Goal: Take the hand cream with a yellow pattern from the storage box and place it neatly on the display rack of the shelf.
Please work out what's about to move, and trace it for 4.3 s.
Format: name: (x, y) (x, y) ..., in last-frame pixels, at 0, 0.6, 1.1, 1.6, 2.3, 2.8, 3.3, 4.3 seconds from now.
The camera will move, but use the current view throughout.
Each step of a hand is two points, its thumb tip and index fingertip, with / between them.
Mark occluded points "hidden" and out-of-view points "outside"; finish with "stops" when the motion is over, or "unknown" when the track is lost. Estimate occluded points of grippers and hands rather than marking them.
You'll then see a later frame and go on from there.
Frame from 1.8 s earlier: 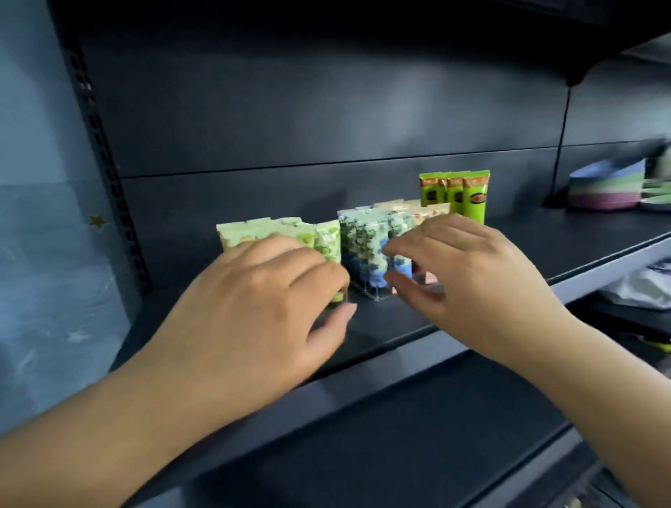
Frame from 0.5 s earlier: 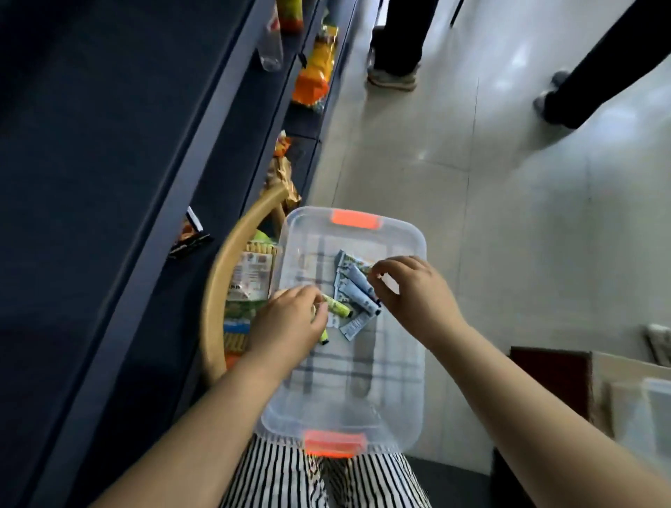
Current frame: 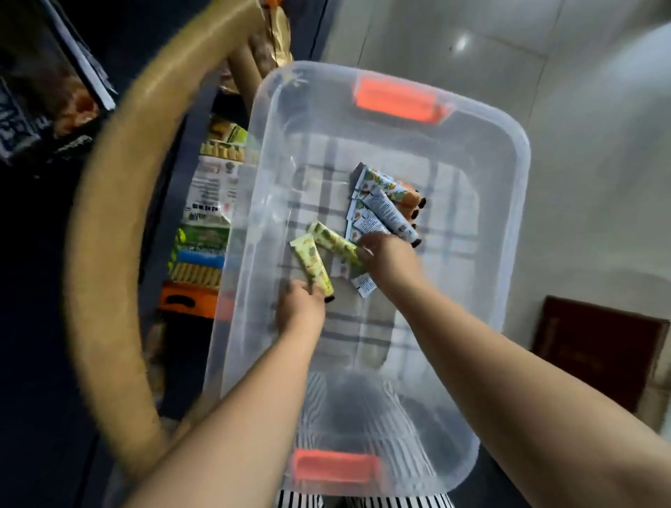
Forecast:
yellow pineapple-pattern hand cream tube: (312, 266) (309, 265) (399, 78) hidden hidden hidden hidden hidden
yellow pineapple-pattern hand cream tube: (335, 243) (340, 244) (497, 92) hidden hidden hidden hidden hidden
left hand: (316, 281)/(308, 287) (319, 278)/(306, 286) (418, 131)/(405, 85) unknown
right hand: (359, 245)/(358, 242) (351, 258)/(349, 256) (484, 143)/(475, 88) unknown

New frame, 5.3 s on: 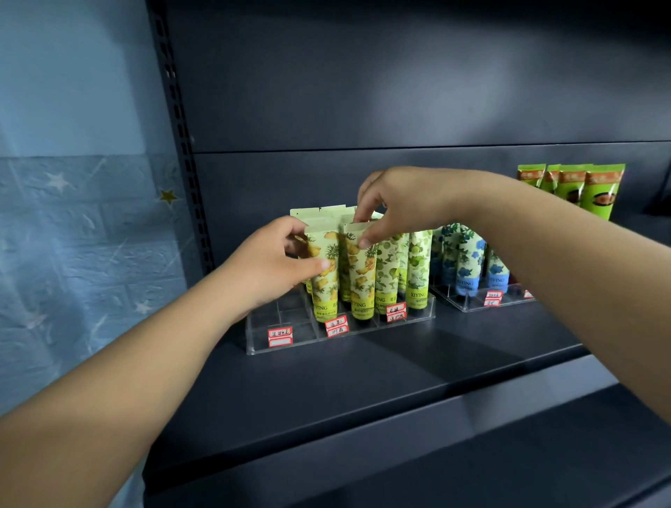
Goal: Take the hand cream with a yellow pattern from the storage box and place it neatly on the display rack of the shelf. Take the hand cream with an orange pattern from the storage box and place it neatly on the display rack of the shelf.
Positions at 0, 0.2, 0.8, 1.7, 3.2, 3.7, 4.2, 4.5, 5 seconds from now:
left hand: (334, 262)/(325, 239) (336, 252)/(327, 232) (313, 237)/(301, 224) outside outside outside outside outside outside
right hand: (348, 247)/(349, 231) (347, 243)/(343, 226) (358, 218)/(352, 195) outside outside outside outside outside outside

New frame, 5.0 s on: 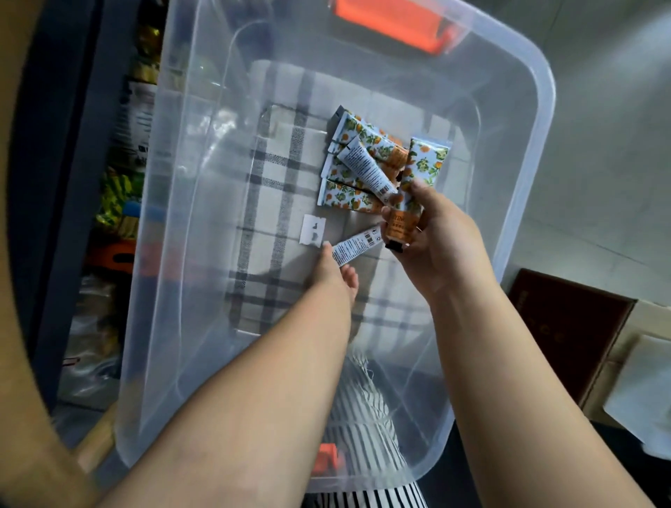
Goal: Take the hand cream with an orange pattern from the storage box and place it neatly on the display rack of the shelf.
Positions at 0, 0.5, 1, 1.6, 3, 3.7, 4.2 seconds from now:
orange-pattern pale blue hand cream tube: (415, 192) (438, 152) hidden hidden hidden hidden hidden
orange-pattern pale blue hand cream tube: (356, 245) (298, 191) hidden hidden hidden hidden hidden
left hand: (330, 236)/(346, 259) (237, 165)/(245, 154) unknown
right hand: (403, 180)/(398, 181) (424, 143)/(408, 137) unknown

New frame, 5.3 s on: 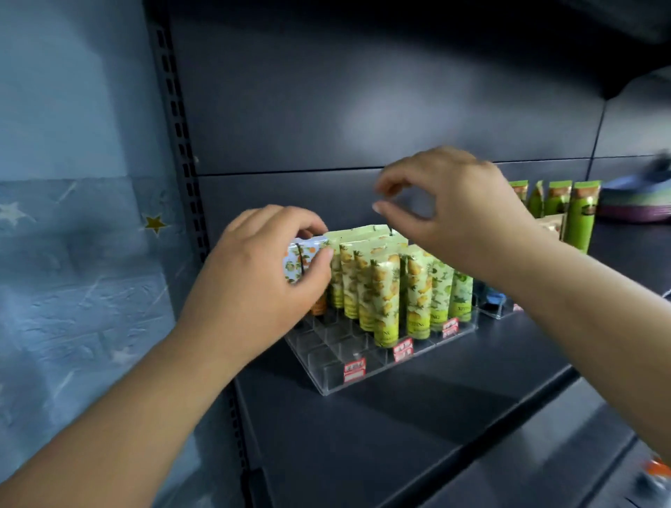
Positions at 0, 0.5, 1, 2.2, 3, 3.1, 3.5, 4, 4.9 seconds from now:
left hand: (328, 244)/(323, 230) outside outside outside outside outside outside outside outside
right hand: (372, 195)/(371, 187) outside outside outside outside outside outside outside outside

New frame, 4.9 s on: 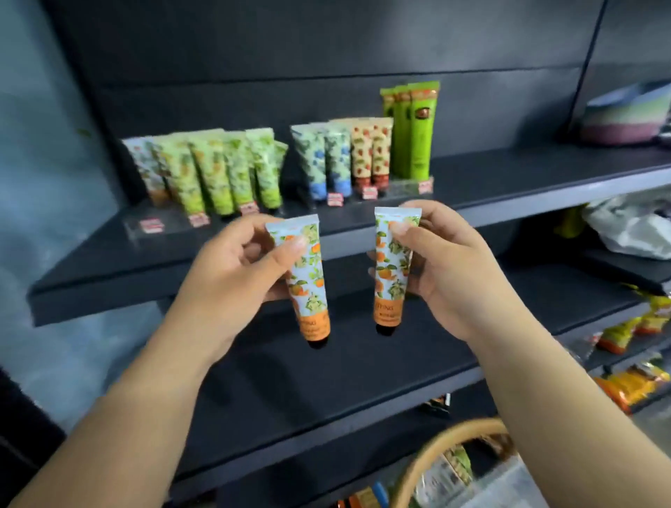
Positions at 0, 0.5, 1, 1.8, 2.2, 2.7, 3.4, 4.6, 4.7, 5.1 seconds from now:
orange-pattern pale blue hand cream tube: (393, 268) (26, 114) (64, 128) (126, 163) (130, 162) stops
orange-pattern pale blue hand cream tube: (303, 278) (6, 127) (77, 139) (116, 170) stops
left hand: (301, 239)/(297, 232) (9, 78)/outside (93, 115)/(76, 112) (144, 155)/(132, 144) (148, 169)/(138, 155) (132, 164)/(124, 152) (196, 163)/(208, 161) outside outside outside
right hand: (390, 222)/(389, 217) (123, 93)/(115, 86) (108, 118)/(108, 114) (141, 150)/(144, 138) (145, 145)/(146, 141) (144, 125)/(144, 126) (234, 139)/(251, 144) outside outside outside

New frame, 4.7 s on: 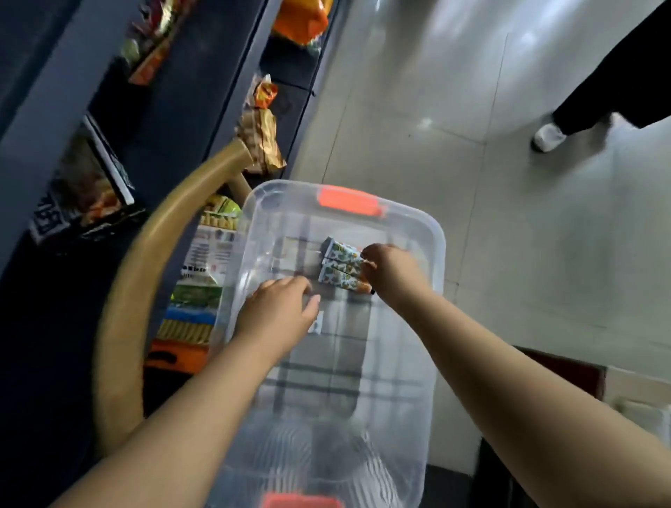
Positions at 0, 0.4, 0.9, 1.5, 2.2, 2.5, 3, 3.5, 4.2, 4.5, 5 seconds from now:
orange-pattern pale blue hand cream tube: (346, 255) (346, 255) (350, 251) (377, 266) hidden hidden hidden hidden hidden hidden hidden
left hand: (317, 285)/(309, 280) (316, 288)/(312, 294) (331, 284)/(336, 293) (344, 274)/(342, 276) unknown
right hand: (366, 259)/(366, 255) (358, 260)/(360, 248) (360, 262)/(361, 257) (368, 265)/(378, 247) unknown

